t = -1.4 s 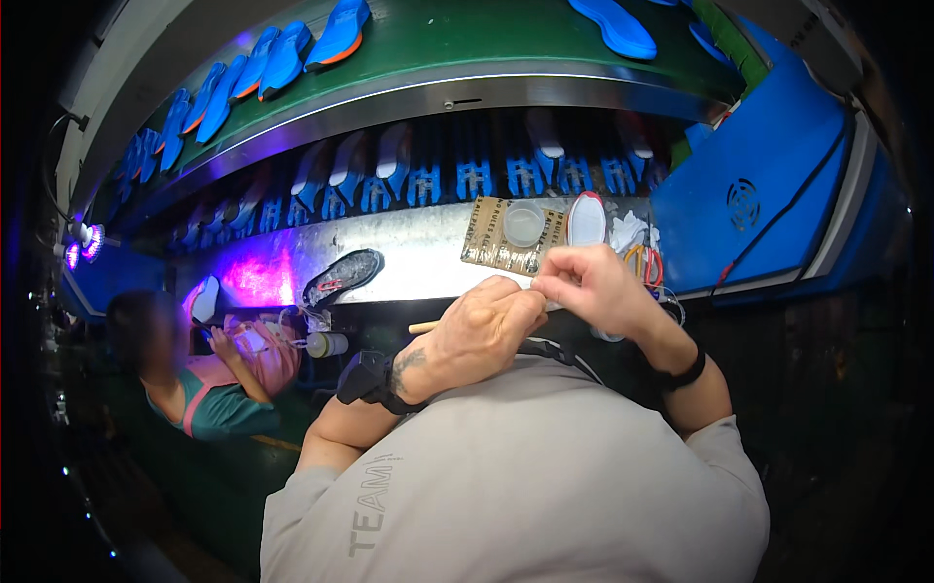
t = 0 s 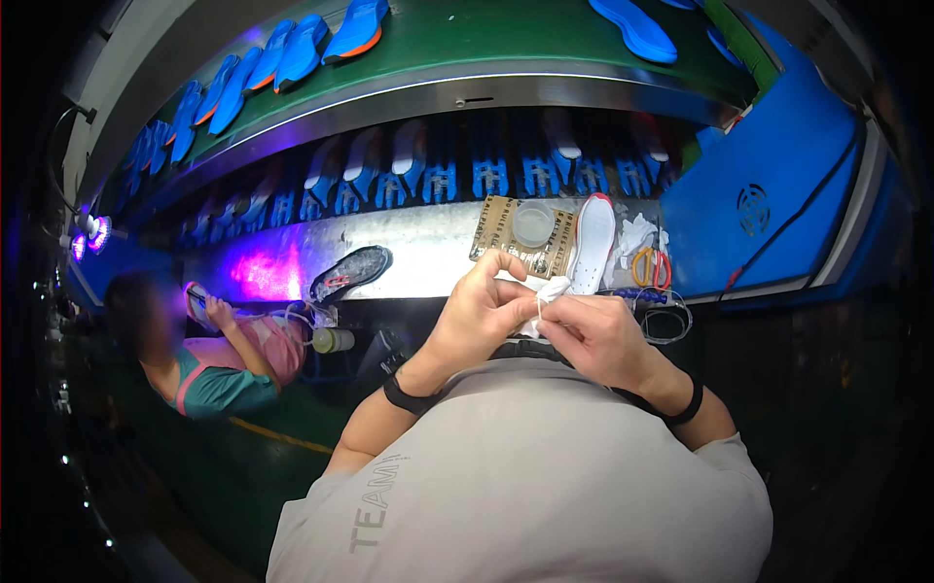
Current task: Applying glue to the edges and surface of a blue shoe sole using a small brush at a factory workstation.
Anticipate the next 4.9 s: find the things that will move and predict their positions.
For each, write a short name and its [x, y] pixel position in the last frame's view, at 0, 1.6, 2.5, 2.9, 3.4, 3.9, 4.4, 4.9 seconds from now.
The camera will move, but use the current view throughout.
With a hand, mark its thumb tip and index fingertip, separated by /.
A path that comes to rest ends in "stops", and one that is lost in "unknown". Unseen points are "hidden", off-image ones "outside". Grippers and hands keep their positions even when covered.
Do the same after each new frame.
wooden brush with white cloth tip: [540, 306] [483, 326] [482, 335] [468, 346] [475, 342] [456, 331] [453, 329] [445, 323]
left hand: [535, 300]/[518, 280] [490, 325]/[480, 301] [474, 346]/[487, 328] [441, 347]/[469, 330] [469, 341]/[488, 336] [431, 323]/[464, 318] [428, 326]/[461, 319] [443, 311]/[464, 306]
right hand: [547, 325]/[554, 324] [497, 306]/[501, 317] [494, 338]/[496, 335] [495, 340]/[496, 337] [474, 322]/[486, 316] [492, 323]/[493, 311] [496, 314]/[494, 305] [463, 324]/[455, 301]

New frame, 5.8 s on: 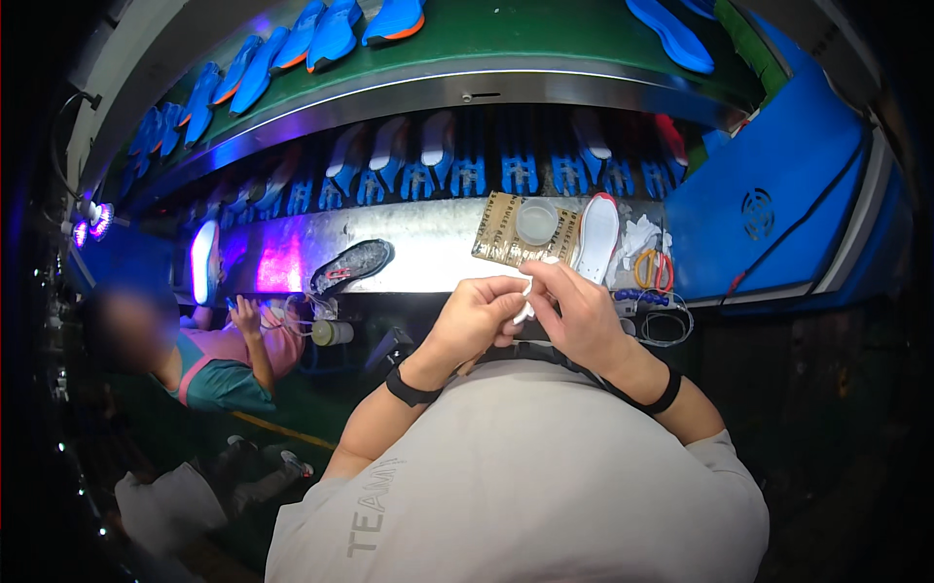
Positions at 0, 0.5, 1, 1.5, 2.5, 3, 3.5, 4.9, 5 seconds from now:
wooden brush with white cloth tip: [524, 306] [536, 299] [547, 285] [522, 294] [492, 307] [486, 310] [468, 319] [473, 318] [477, 316]
left hand: [523, 300]/[538, 300] [527, 296]/[535, 273] [539, 290]/[544, 271] [529, 260]/[525, 247] [492, 275]/[497, 271] [478, 274]/[487, 276] [444, 281]/[464, 291] [459, 282]/[476, 280] [466, 282]/[481, 278]
right hand: [539, 297]/[530, 270] [558, 285]/[552, 267] [557, 251]/[541, 252] [533, 274]/[520, 265] [508, 280]/[511, 275] [501, 280]/[506, 277] [472, 321]/[471, 313] [479, 314]/[486, 284] [494, 293]/[493, 263]

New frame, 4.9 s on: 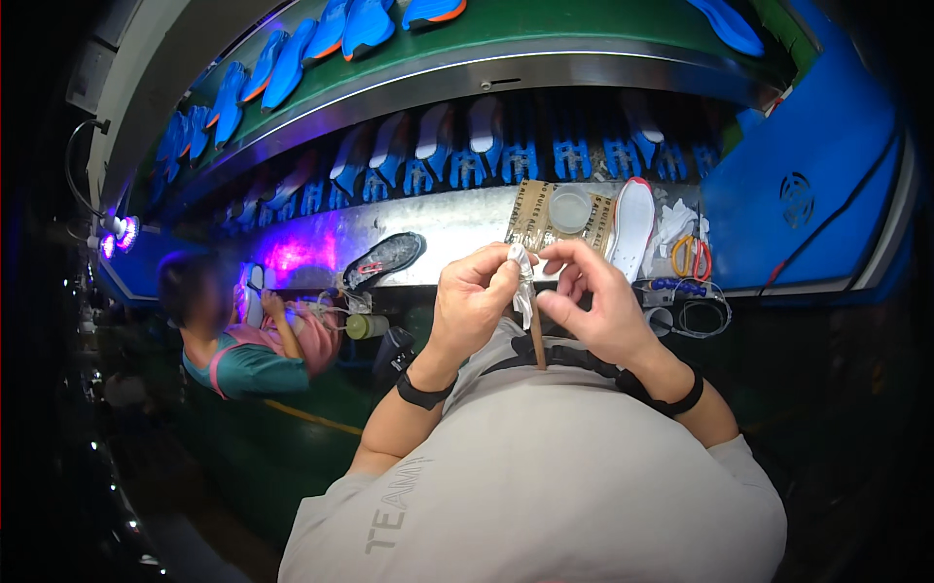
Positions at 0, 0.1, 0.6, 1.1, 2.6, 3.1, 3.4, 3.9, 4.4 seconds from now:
wooden brush with white cloth tip: [530, 305] [534, 302] [555, 306] [557, 306] [566, 297] [565, 268] [568, 267] [481, 248] [466, 243]
left hand: [514, 268]/[531, 266] [521, 269]/[536, 264] [552, 269]/[545, 258] [556, 266]/[550, 265] [568, 284]/[583, 275] [557, 295]/[566, 291] [555, 296]/[564, 295] [471, 251]/[474, 250] [454, 246]/[452, 234]
right hand: [537, 301]/[542, 270] [552, 279]/[550, 248] [562, 256]/[560, 250] [563, 258]/[563, 254] [590, 240]/[577, 230] [630, 234]/[606, 226] [597, 260]/[587, 256] [682, 260]/[700, 245] [684, 241]/[695, 235]

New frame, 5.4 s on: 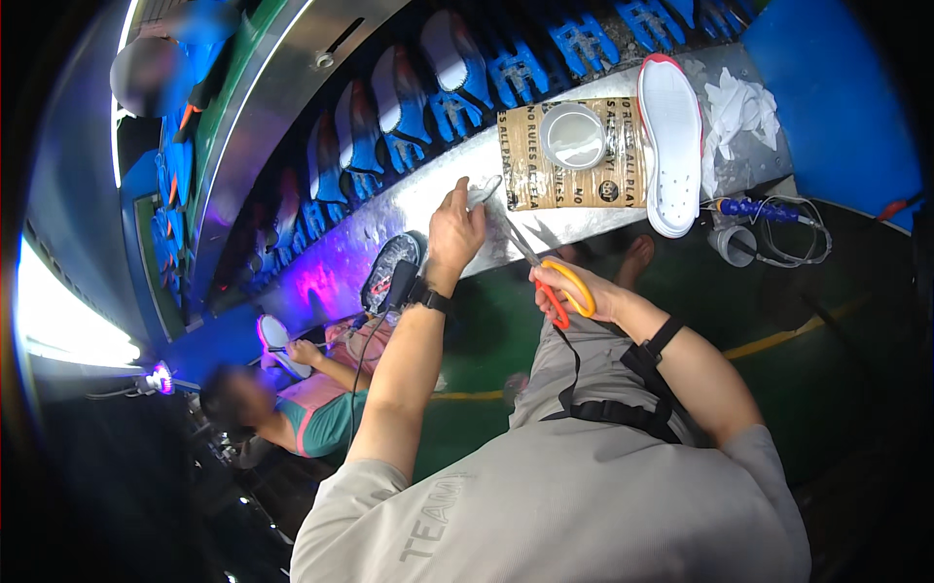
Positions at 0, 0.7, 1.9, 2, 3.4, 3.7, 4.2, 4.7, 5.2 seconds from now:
wooden brush with white cloth tip: [476, 200] [477, 202] [476, 201] [474, 201] [590, 229] [538, 230] [548, 276] [658, 72] [667, 93]
scissors with orange and yellow handles: [547, 274] [527, 251] [756, 139] [750, 131] [747, 145] stops
left hand: [480, 205]/[468, 182] [469, 209]/[467, 206] [476, 213]/[478, 211] [473, 214]/[475, 212] [641, 270]/[611, 209] [573, 255]/[544, 194] [514, 221]/[514, 157] outside outside/[292, 33]
right hand: [536, 268]/[536, 285] [513, 242]/[513, 263] [747, 141]/[755, 125] [747, 138]/[754, 122] [692, 173]/[672, 165] [732, 161]/[750, 101] [553, 265]/[539, 250] [729, 64]/[688, 76] [696, 81]/[673, 87]

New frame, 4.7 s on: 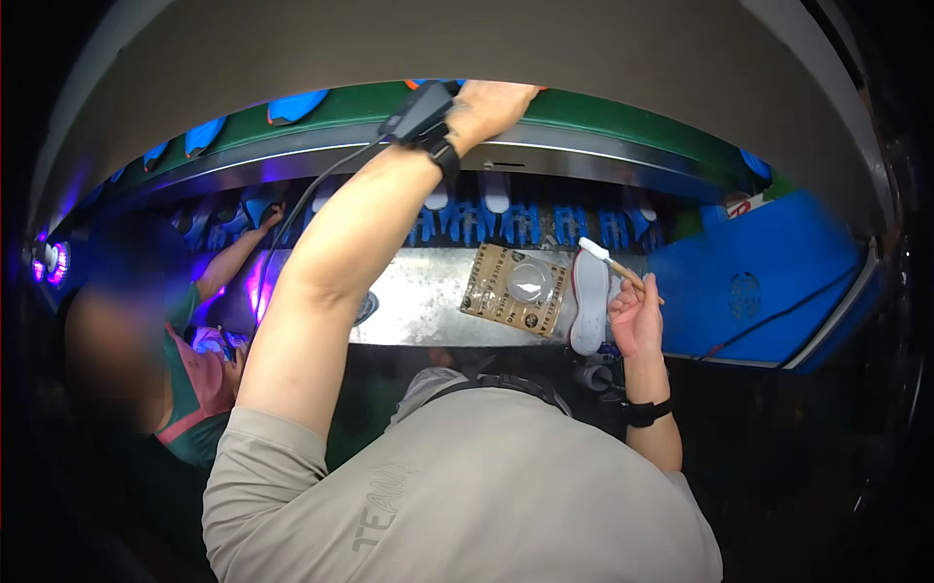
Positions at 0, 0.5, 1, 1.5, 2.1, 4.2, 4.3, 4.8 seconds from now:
wooden brush with white cloth tip: [617, 268] [614, 279] [559, 275] [556, 277] [567, 276] [569, 281] [562, 280] [558, 277]
blue shoe sole with orange trim: [531, 85] [535, 102] [492, 207] [434, 317] [441, 298] [475, 288] [471, 289] [466, 289]
left hand: [525, 83]/[538, 74] [536, 124]/[499, 131] [451, 264]/[457, 254] [421, 349]/[431, 340] [443, 334]/[449, 304] [504, 379]/[476, 305] [500, 378]/[472, 304] [500, 374]/[465, 297]
right hand: [654, 276]/[631, 275] [632, 279]/[618, 278] [553, 277]/[553, 276] [553, 278]/[553, 276] [570, 279]/[566, 275] [566, 283]/[564, 278] [556, 287]/[554, 283] [556, 282]/[554, 277]

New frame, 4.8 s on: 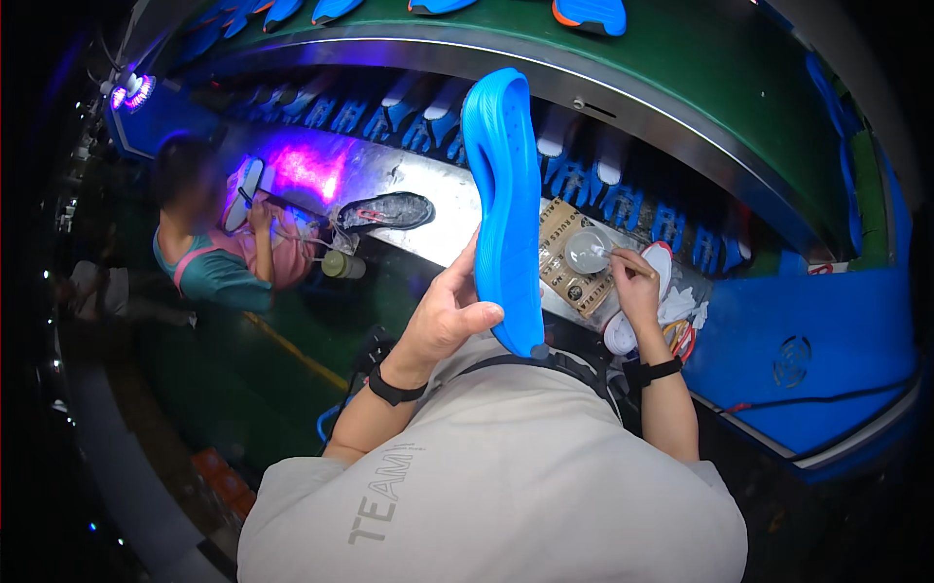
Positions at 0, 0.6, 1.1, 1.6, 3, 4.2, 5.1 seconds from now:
wooden brush with white cloth tip: [619, 258] [648, 252] [642, 284] [648, 325] [726, 324] [637, 264] [651, 269]
blue shoe sole with orange trim: [506, 213] [524, 215] [534, 214] [534, 204] [596, 282] hidden [754, 38]
blue shoe sole with orange trim: [590, 15] [590, 15] [590, 15] [590, 15] [590, 15] [553, 105] [538, 267]
left hand: [503, 310]/[505, 225] [513, 318]/[526, 236] [515, 322]/[532, 238] [522, 338]/[524, 224] [547, 312]/[582, 288] [465, 66]/[439, 26] [519, 301]/[534, 245]
right hand: [614, 263]/[614, 257] [645, 259]/[641, 234] [634, 289]/[630, 271] [643, 331]/[635, 311] [731, 330]/[729, 312] [635, 268]/[634, 264] [645, 269]/[644, 260]

